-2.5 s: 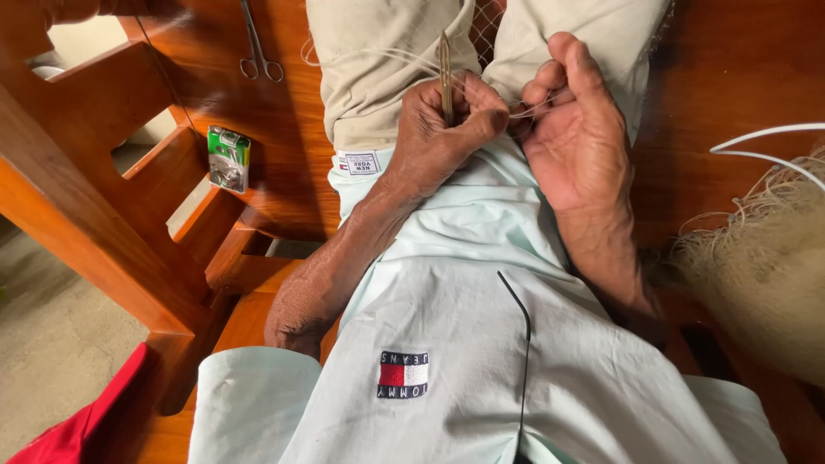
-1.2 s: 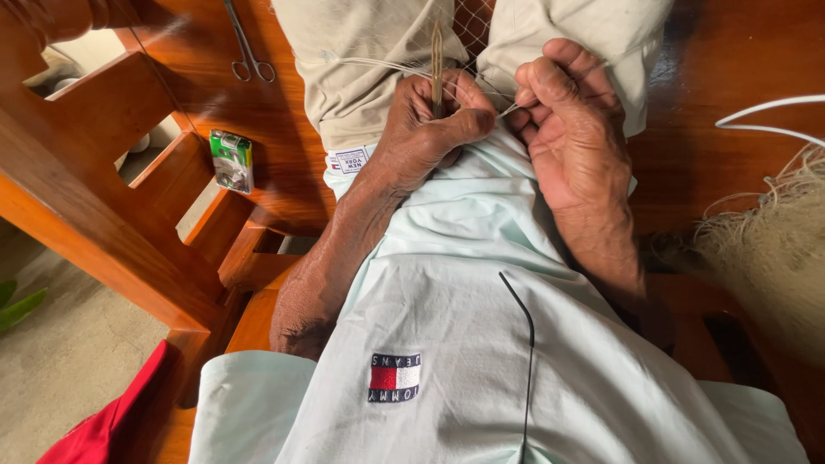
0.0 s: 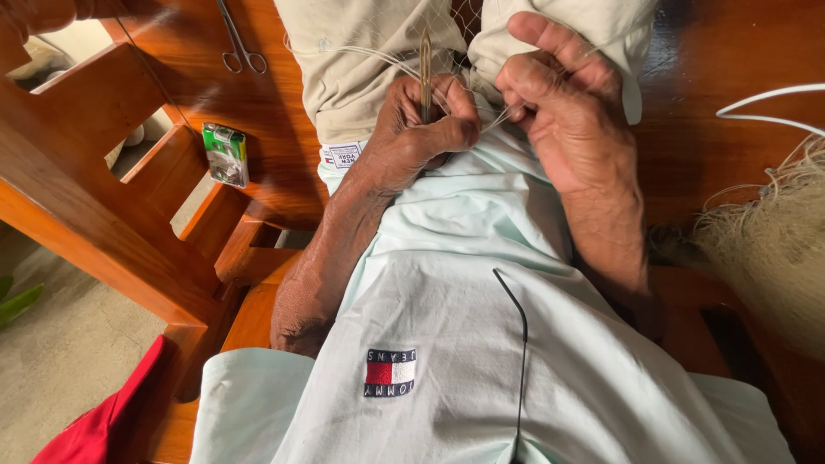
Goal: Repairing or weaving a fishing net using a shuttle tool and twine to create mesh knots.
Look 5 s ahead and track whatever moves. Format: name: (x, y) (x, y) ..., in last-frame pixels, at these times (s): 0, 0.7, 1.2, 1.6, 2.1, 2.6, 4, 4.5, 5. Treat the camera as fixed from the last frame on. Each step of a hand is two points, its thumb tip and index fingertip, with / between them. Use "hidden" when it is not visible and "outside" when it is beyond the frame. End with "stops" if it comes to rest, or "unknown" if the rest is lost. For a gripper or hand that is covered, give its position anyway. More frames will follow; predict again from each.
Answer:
wooden netting shuttle: (425, 75) (426, 68) (396, 119) (501, 133) (499, 176) (516, 109) (469, 104) (456, 51) (450, 47)
fishing net with white edge twine: (490, 113) (493, 105) (453, 58) (460, 63) (457, 82) (468, 81) (449, 80) (436, 53) (438, 57)
left hand: (477, 132)/(462, 137) (485, 121)/(474, 127) (455, 124)/(449, 148) (477, 110)/(489, 70) (492, 125)/(499, 122) (481, 144)/(483, 99) (501, 122)/(509, 124) (505, 97)/(495, 104) (498, 101)/(485, 106)
right hand: (516, 72)/(514, 26) (547, 52)/(567, 45) (580, 42)/(591, 50) (563, 43)/(566, 64) (549, 50)/(563, 74) (570, 50)/(573, 69) (561, 48)/(556, 73) (545, 44)/(545, 68) (537, 46)/(552, 69)

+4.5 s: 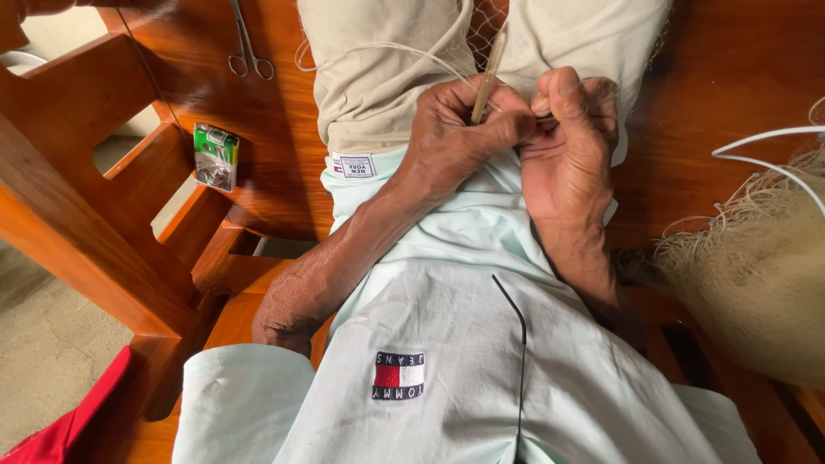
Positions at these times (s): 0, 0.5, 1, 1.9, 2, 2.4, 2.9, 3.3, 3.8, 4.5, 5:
wooden netting shuttle: (489, 77) (482, 73) (453, 80) (433, 83) (439, 89) (450, 91) (519, 137) (518, 134) (513, 130) (515, 126) (510, 131)
fishing net with white edge twine: (467, 77) (467, 80) (470, 89) (446, 85) (451, 85) (469, 73) (469, 71) (466, 75) (467, 81) (473, 86) (474, 86)
left hand: (529, 123)/(521, 128) (521, 125)/(510, 129) (497, 129)/(488, 123) (482, 127)/(470, 135) (491, 135)/(482, 139) (522, 113)/(519, 122) (496, 161)/(517, 143) (499, 157)/(513, 131) (497, 155)/(510, 127) (506, 138)/(500, 156) (490, 140)/(498, 151)
right hand: (566, 79)/(560, 100) (559, 80)/(568, 101) (550, 115)/(526, 97) (507, 95)/(502, 104) (514, 99)/(508, 104) (562, 92)/(559, 90) (572, 89)/(566, 88) (568, 89)/(557, 98) (564, 90)/(558, 87) (568, 95)/(559, 98) (565, 98)/(555, 102)

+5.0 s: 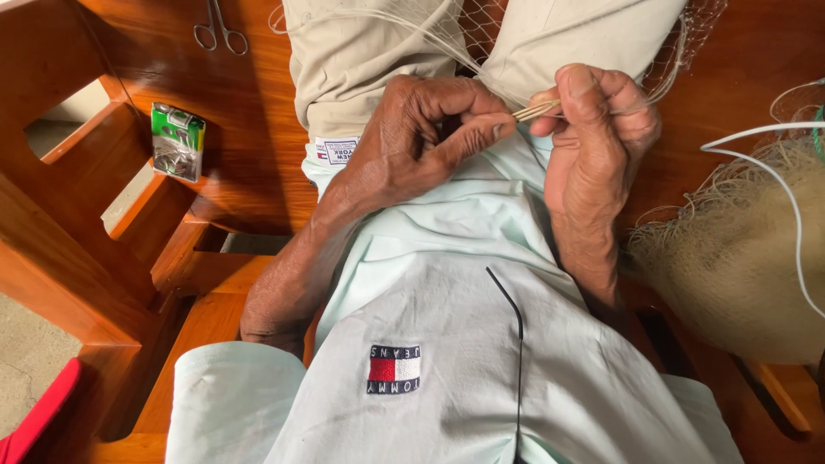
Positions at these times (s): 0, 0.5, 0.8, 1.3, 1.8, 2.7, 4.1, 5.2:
wooden netting shuttle: (528, 112) (532, 111) (516, 111) (561, 87) (542, 60) (549, 31) hidden (491, 48)
fishing net with white edge twine: (480, 67) (484, 68) (482, 63) (485, 30) (549, 83) outside (588, 48) (489, 59)
left hand: (508, 121)/(512, 134) (514, 116)/(518, 121) (489, 112)/(522, 105) (539, 134)/(527, 87) (538, 77)/(527, 69) (538, 41)/(529, 42) unknown
right hand: (576, 81)/(562, 86) (579, 73)/(559, 77) (586, 74)/(563, 72) (542, 113)/(549, 95) (676, 55)/(641, 61) (660, 11)/(638, 48) (530, 60)/(545, 44) (555, 25)/(552, 45)

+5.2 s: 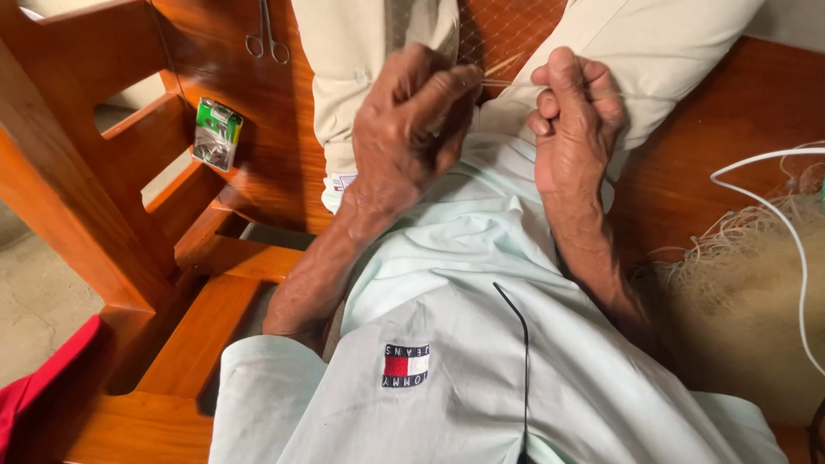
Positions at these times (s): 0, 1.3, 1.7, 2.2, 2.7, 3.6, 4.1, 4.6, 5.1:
wooden netting shuttle: (496, 68) (546, 104) (553, 89) (525, 97) (503, 103) (429, 85) (612, 184) (613, 153) (614, 116)
fishing net with white edge twine: (500, 81) (513, 74) (542, 62) (546, 54) (490, 57) (492, 60) (495, 63) (481, 57) (408, 61)
left hand: (468, 84)/(473, 70) (521, 107)/(530, 101) (550, 100)/(549, 98) (530, 100)/(525, 108) (509, 113)/(509, 127) (469, 102)/(479, 107) (587, 186)/(587, 182) (585, 128)/(604, 131) (615, 59)/(564, 79)
right hand: (561, 56)/(559, 74) (578, 61)/(567, 68) (584, 49)/(576, 59) (575, 40)/(583, 48) (578, 45)/(598, 60) (574, 44)/(599, 61) (577, 42)/(598, 52) (589, 48)/(583, 59) (607, 89)/(602, 46)

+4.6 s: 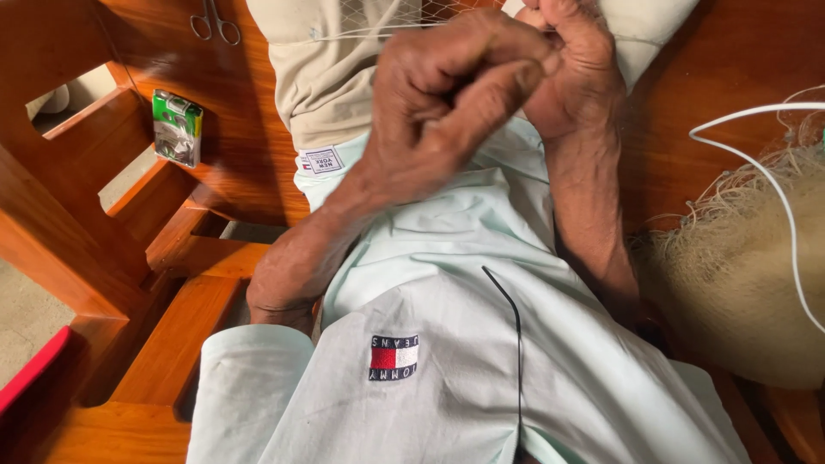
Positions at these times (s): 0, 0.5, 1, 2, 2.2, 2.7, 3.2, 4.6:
wooden netting shuttle: (582, 106) (578, 60) (572, 3) (487, 40) (486, 43) (484, 49) (487, 52) (497, 41)
fishing net with white edge twine: (438, 15) (356, 25) (349, 29) (477, 33) (483, 35) (474, 38) (475, 39) hidden
left hand: (537, 72)/(562, 75) outside/(516, 22) (563, 45)/(566, 62) (449, 47)/(465, 39) (455, 46)/(471, 28) (447, 54)/(466, 41) (449, 56)/(465, 45) (453, 42)/(480, 32)
right hand: outside/(550, 8) (578, 38)/outside (549, 64)/(551, 82) (558, 62)/(542, 88) (558, 63)/(543, 90) (558, 62)/(543, 90) (561, 63)/(545, 89) (565, 71)/(547, 95)

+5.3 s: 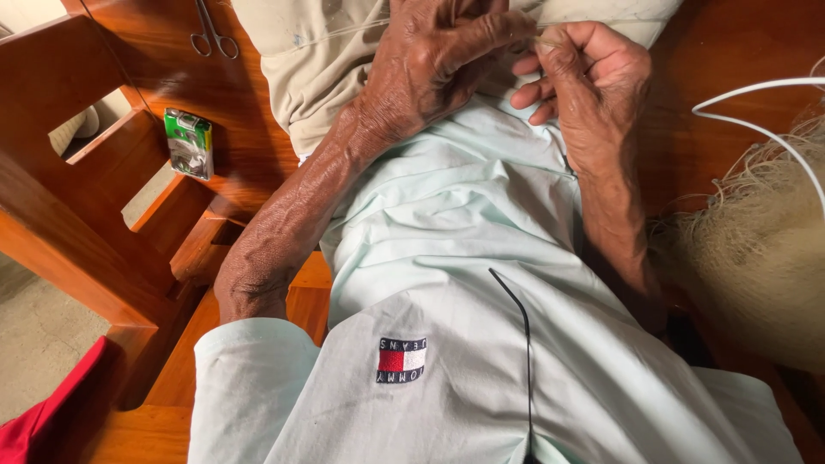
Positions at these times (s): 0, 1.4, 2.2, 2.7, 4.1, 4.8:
wooden netting shuttle: hidden (430, 52) (454, 44) (452, 97) (509, 15) outside
fishing net with white edge twine: hidden (451, 12) (367, 30) (454, 18) (501, 9) (353, 39)
left hand: (501, 30)/(529, 25) (438, 69)/(447, 53) (518, 46)/(529, 55) (471, 102)/(472, 84) (472, 13)/(485, 10) (536, 48)/(557, 3)
right hand: (548, 29)/(536, 52) outside outside/(559, 8) outside/(567, 4) outside (548, 5)/(550, 18)

